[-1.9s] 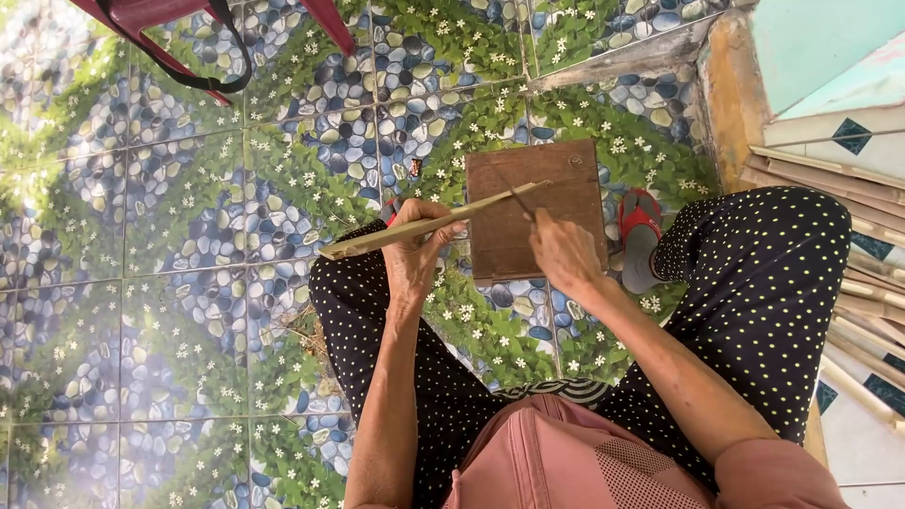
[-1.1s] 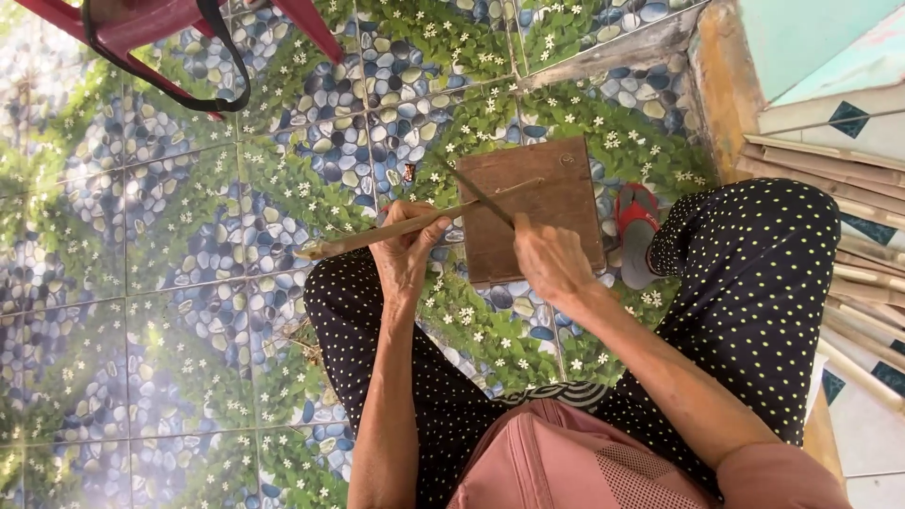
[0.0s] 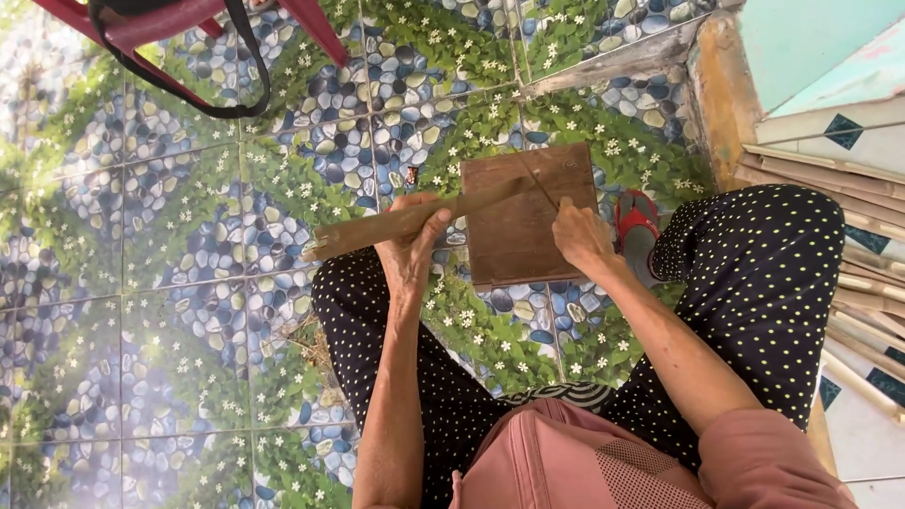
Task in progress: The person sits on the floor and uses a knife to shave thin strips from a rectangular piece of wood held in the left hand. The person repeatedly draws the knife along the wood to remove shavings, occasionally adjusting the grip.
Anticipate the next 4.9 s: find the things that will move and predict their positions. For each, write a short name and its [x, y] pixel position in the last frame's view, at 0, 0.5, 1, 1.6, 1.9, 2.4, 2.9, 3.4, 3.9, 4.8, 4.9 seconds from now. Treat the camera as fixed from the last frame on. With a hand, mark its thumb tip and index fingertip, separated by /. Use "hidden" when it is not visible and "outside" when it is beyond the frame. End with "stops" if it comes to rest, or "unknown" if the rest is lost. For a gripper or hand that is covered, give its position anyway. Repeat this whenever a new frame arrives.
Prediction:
knife with orange wooden handle: [559, 211] [542, 224] [528, 237] [521, 240] [508, 248] [501, 230] [541, 205] [544, 210] [560, 205] stops
left hand: [449, 203]/[441, 202] [448, 205]/[443, 197] [411, 215]/[400, 206] [417, 217]/[408, 216] [423, 216]/[414, 212] [427, 214]/[418, 209] [433, 222]/[429, 221] [431, 220]/[424, 213] [435, 222]/[421, 212] [426, 217]/[421, 211] [428, 218]/[423, 215]
right hand: [557, 226]/[562, 228] [533, 209]/[527, 209] [515, 221]/[522, 230] [505, 223]/[513, 232] [491, 229]/[502, 243] [515, 247]/[499, 224] [547, 224]/[546, 214] [546, 229]/[547, 207] [555, 229]/[562, 197] [552, 228]/[555, 192] [556, 230]/[561, 199]

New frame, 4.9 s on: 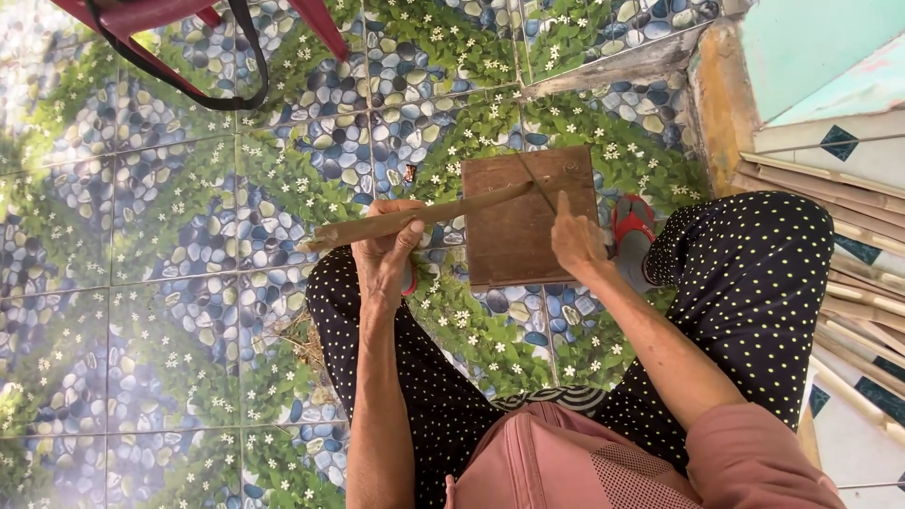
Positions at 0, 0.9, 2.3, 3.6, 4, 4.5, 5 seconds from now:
flat bamboo strip: [420, 216] [422, 224] [519, 187] [432, 219] [438, 222] [459, 222] [463, 230]
knife with orange wooden handle: [557, 213] [554, 250] [551, 218] [540, 248] [530, 256] [508, 231] [545, 229]
left hand: [428, 219]/[423, 216] [425, 225]/[409, 208] [507, 233]/[471, 177] [412, 218]/[414, 220] [415, 223]/[417, 219] [441, 224]/[440, 224] [454, 230]/[457, 218]
right hand: [554, 234]/[559, 203] [542, 229]/[542, 238] [539, 181]/[549, 195] [533, 226]/[535, 238] [520, 230]/[526, 242] [518, 248]/[499, 220] [560, 257]/[545, 230]

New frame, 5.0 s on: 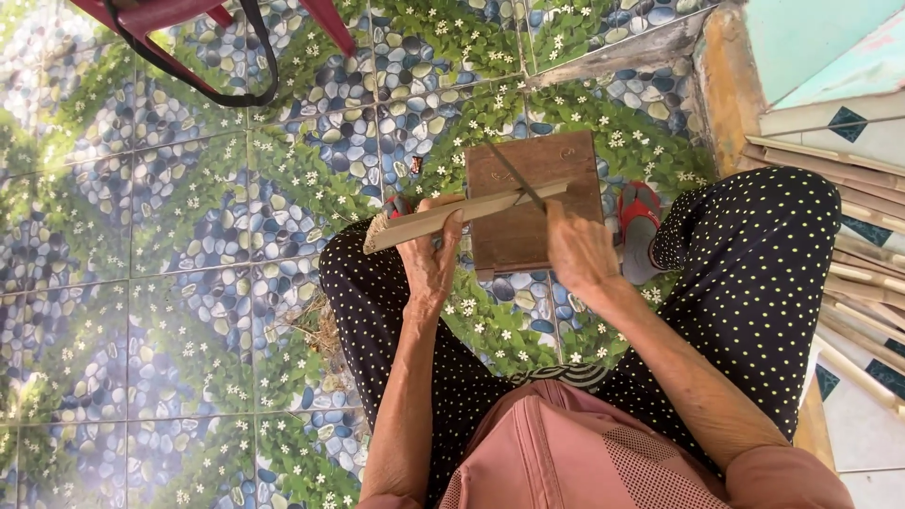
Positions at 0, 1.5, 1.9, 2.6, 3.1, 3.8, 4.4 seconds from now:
flat bamboo strip: [464, 211] [437, 202] [434, 197] [431, 197] [439, 192] stops
knife with orange wooden handle: [546, 212] [580, 238] [558, 240] [547, 232] [579, 216] [524, 236] [525, 223]
left hand: [455, 210]/[458, 199] [450, 207]/[428, 185] [424, 195]/[395, 188] [420, 192]/[400, 202] [421, 194]/[414, 191] stops
right hand: [561, 240]/[546, 213] [575, 218]/[588, 216] [548, 220]/[550, 229] [541, 212]/[542, 223] [571, 196]/[573, 199] [514, 206]/[519, 220] [515, 202]/[516, 216]

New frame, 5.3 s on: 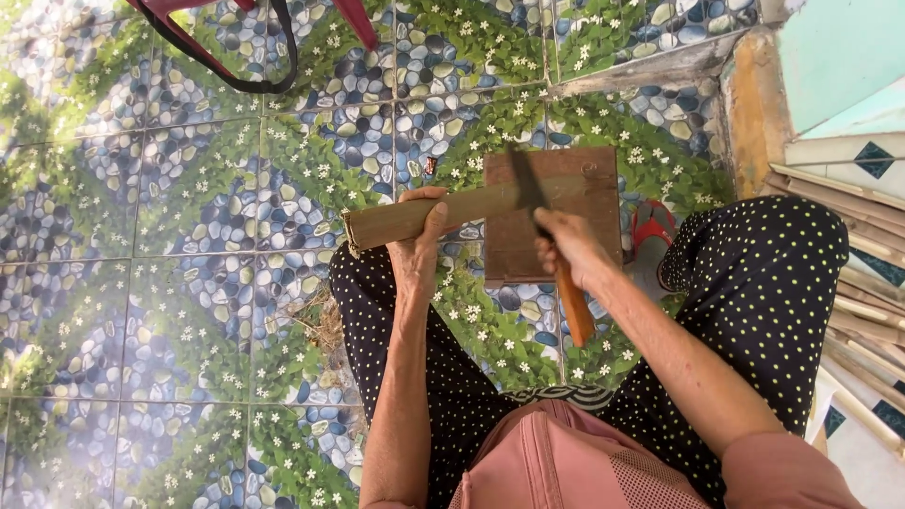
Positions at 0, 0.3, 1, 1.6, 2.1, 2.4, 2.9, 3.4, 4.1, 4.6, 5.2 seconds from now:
knife with orange wooden handle: [549, 240] [554, 235] [533, 243] [545, 238] [536, 243] [540, 242] [529, 248] [539, 246] [550, 244] [553, 238] [589, 232]
left hand: [442, 201]/[439, 191] [438, 200]/[436, 192] [434, 199]/[432, 192] [423, 200]/[422, 196] [427, 198]/[423, 197] [426, 198]/[424, 198] [428, 201]/[422, 204] [424, 204]/[420, 206] [436, 202]/[428, 189] [469, 211]/[462, 190] [457, 231]/[455, 206]
right hand: [540, 213]/[543, 228] [543, 212]/[547, 224] [522, 223]/[527, 237] [539, 220]/[539, 233] [527, 220]/[528, 237] [532, 220]/[532, 235] [521, 229]/[523, 247] [533, 223]/[533, 242] [541, 219]/[541, 236] [541, 213]/[545, 231] [578, 209]/[593, 207]

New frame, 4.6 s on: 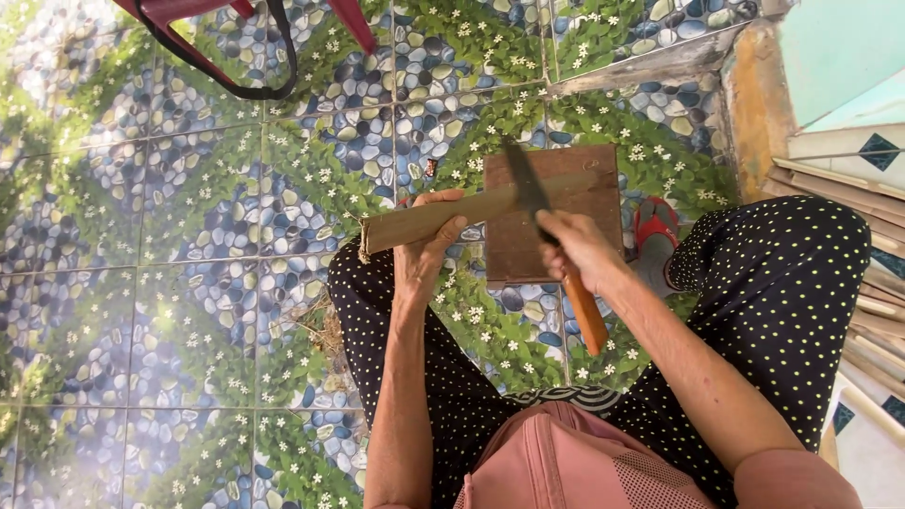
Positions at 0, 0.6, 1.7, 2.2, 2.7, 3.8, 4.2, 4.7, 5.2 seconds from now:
flat bamboo strip: [477, 206] [465, 215] [467, 212] [434, 212] [435, 200] [575, 237] [559, 248] [459, 194] [453, 189]
knife with orange wooden handle: [552, 238] [588, 231] [543, 246] [563, 211] [540, 221] [587, 222] [571, 233] [570, 221] [573, 218]
left hand: [466, 212]/[459, 191] [454, 233]/[452, 208] [454, 224]/[447, 199] [437, 207]/[417, 193] [445, 199]/[422, 177] [565, 256]/[561, 205] [550, 245]/[561, 235] [457, 195]/[454, 198] [456, 192]/[453, 188]
right hand: [539, 213]/[544, 231] [577, 209]/[592, 206] [530, 227]/[534, 234] [545, 212]/[552, 213] [512, 232]/[517, 216] [573, 190]/[578, 212] [551, 201]/[555, 216] stops

